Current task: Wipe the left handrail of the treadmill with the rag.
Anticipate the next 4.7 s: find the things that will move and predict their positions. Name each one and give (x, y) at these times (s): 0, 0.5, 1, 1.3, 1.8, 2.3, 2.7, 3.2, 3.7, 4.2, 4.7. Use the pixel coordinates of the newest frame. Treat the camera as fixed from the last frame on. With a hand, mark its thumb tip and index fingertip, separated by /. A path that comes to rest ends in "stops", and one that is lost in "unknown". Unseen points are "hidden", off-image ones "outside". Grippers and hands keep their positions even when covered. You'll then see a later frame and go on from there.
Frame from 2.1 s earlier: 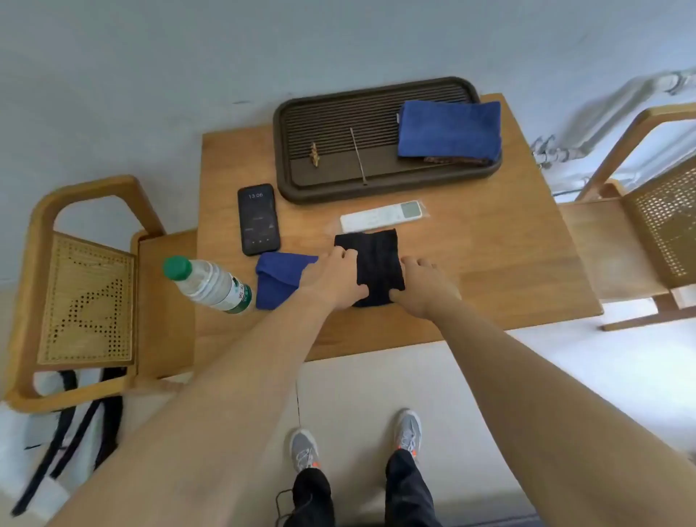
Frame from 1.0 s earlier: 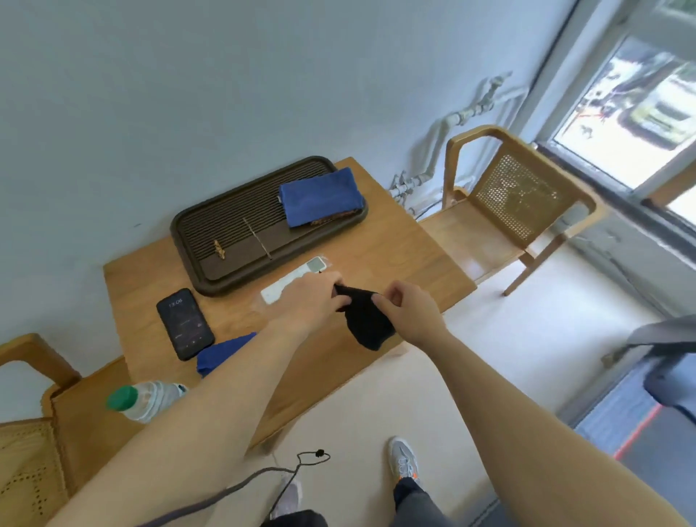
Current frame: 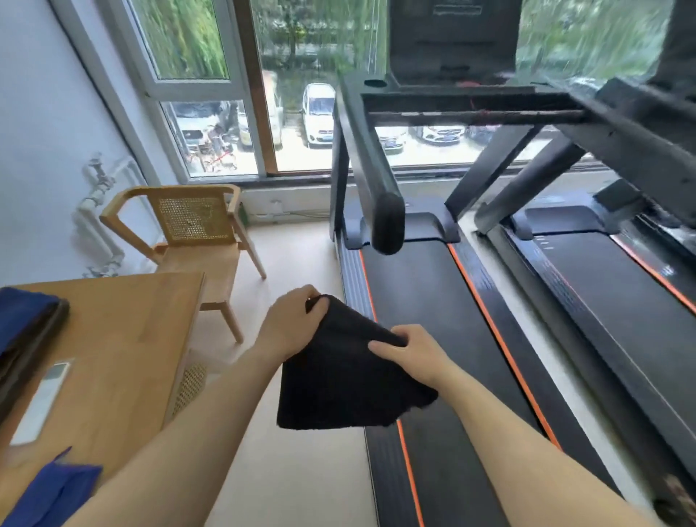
black rag: (346, 375) (397, 228) (387, 219) (390, 209) (387, 205) (384, 198) (386, 205) (389, 194) (385, 193) (369, 158) (370, 157)
left hand: (324, 295)/(324, 303) (362, 160)/(357, 167) (352, 166)/(338, 162) (384, 181)/(369, 185) (374, 199)/(373, 195) (372, 181)/(379, 175) (377, 200)/(376, 198) (384, 183)/(380, 191) (378, 177)/(368, 189) (360, 142)/(359, 161) (359, 144)/(368, 163)
right hand: (370, 345)/(382, 358) (453, 182)/(444, 183) (418, 183)/(421, 183) (404, 197)/(387, 198) (396, 191)/(394, 184) (389, 178)/(391, 167) (396, 191)/(392, 183) (396, 186)/(391, 194) (391, 183)/(391, 194) (376, 145)/(374, 159) (379, 147)/(373, 169)

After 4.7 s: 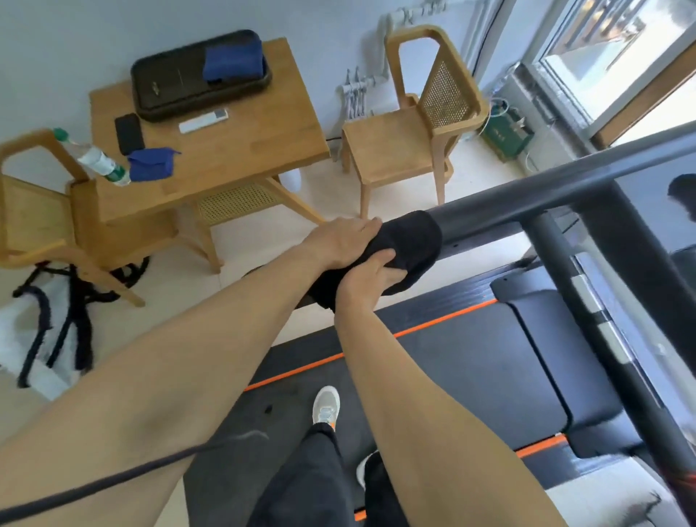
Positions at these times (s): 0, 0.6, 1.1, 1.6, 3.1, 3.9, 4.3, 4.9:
black rag: (381, 246) (400, 243) (490, 211) (477, 201) outside outside outside (684, 174)
left hand: (375, 220)/(370, 245) (405, 215)/(412, 227) (499, 182)/(493, 199) (464, 194)/(465, 205) outside outside outside (650, 170)/(659, 155)
right hand: (389, 250)/(399, 259) (411, 249)/(409, 254) (518, 213)/(498, 224) (472, 212)/(516, 206) outside outside outside (667, 188)/outside

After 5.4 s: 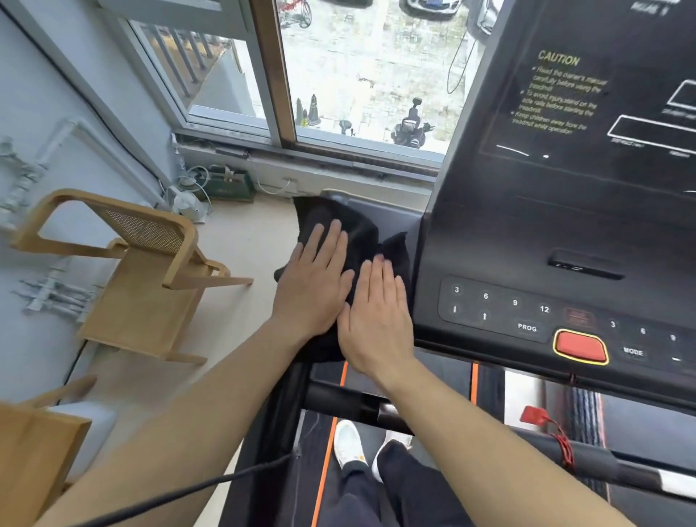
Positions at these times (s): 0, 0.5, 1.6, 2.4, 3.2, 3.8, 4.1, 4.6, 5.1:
black rag: (353, 263) (348, 292) (357, 286) (360, 283) (349, 266) (349, 272) (363, 259) (364, 255) (360, 269)
left hand: (347, 268)/(339, 233) (341, 274)/(335, 241) (356, 266)/(321, 222) (351, 265)/(331, 223) (372, 295)/(366, 292) (351, 291)/(351, 273) (357, 274)/(350, 236) (368, 285)/(365, 251) (358, 290)/(348, 250)
right hand: (350, 301)/(372, 263) (363, 306)/(375, 303) (371, 259)/(379, 231) (384, 263)/(392, 243) (393, 287)/(406, 289) (378, 312)/(382, 310) (360, 311)/(396, 272) (354, 320)/(393, 281) (354, 327)/(394, 286)

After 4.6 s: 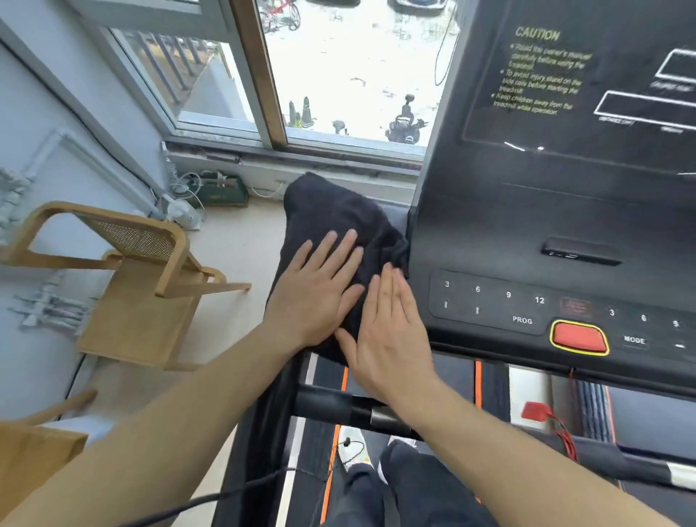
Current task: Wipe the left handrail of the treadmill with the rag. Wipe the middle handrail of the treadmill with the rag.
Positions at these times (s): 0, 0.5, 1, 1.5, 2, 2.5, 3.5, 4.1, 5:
black rag: (350, 252) (347, 266) (341, 289) (309, 421) (348, 409) (362, 407) (421, 445) (459, 457) (482, 430)
left hand: (356, 283)/(352, 249) (346, 289)/(334, 248) (343, 322)/(329, 274) (353, 456)/(335, 396) (319, 421)/(327, 405) (340, 404)/(341, 402) (411, 447)/(401, 422) (454, 460)/(446, 432) (474, 432)/(471, 421)
right hand: (342, 321)/(382, 278) (343, 328)/(383, 283) (370, 324)/(378, 285) (424, 456)/(427, 471) (351, 421)/(359, 402) (370, 423)/(374, 404) (423, 447)/(435, 431) (463, 461)/(472, 445) (492, 437)/(491, 422)

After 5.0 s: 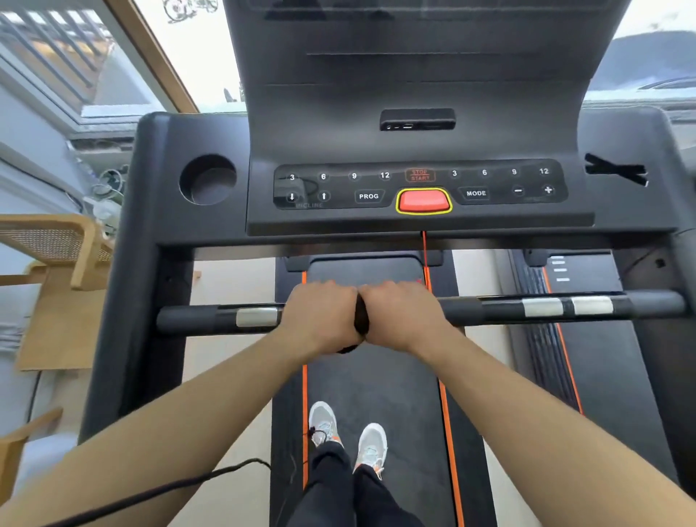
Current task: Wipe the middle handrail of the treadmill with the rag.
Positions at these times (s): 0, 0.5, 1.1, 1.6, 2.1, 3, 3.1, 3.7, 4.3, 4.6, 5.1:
black rag: (360, 316) (361, 339) (363, 315) (475, 349) (510, 307) (480, 310) (496, 326) (518, 324) (554, 313) (576, 322) (598, 290)
left hand: (352, 319)/(349, 310) (363, 344)/(359, 326) (342, 312)/(355, 278) (442, 319)/(462, 293) (500, 318)/(495, 284) (473, 318)/(465, 309) (483, 334)/(474, 318) (514, 334)/(496, 313) (540, 320)/(533, 304) (579, 328)/(566, 309) (567, 311)/(578, 301)
right hand: (369, 320)/(369, 307) (373, 342)/(371, 326) (389, 331)/(392, 306) (514, 322)/(538, 322) (526, 327)/(512, 296) (489, 323)/(494, 310) (497, 335)/(495, 319) (530, 329)/(530, 312) (566, 324)/(569, 308) (590, 321)/(593, 308) (608, 305)/(611, 305)

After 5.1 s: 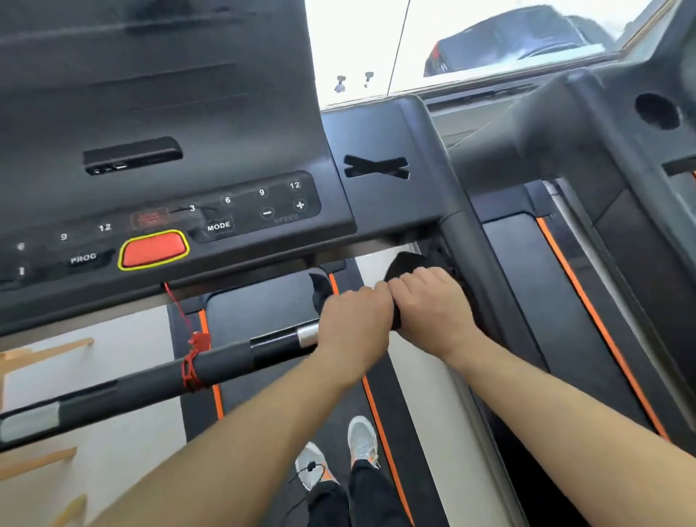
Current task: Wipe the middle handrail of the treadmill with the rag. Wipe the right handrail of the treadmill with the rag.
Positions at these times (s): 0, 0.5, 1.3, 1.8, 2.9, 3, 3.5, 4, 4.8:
black rag: (394, 291) (394, 305) (429, 313) (431, 319) (407, 312) (404, 306) (413, 313) (443, 272) (398, 162)
left hand: (370, 320)/(375, 309) (388, 329)/(379, 303) (444, 298)/(445, 287) (443, 272)/(434, 270) (431, 275)/(408, 298) (434, 273)/(408, 299) (394, 309)/(421, 265) (435, 215)/(473, 182) (404, 171)/(381, 141)
right hand: (410, 303)/(406, 304) (408, 320)/(404, 299) (418, 314)/(407, 297) (438, 352)/(426, 350) (440, 303)/(427, 300) (441, 294)/(433, 290) (435, 315)/(435, 307) (463, 216)/(462, 214) (414, 164)/(418, 143)

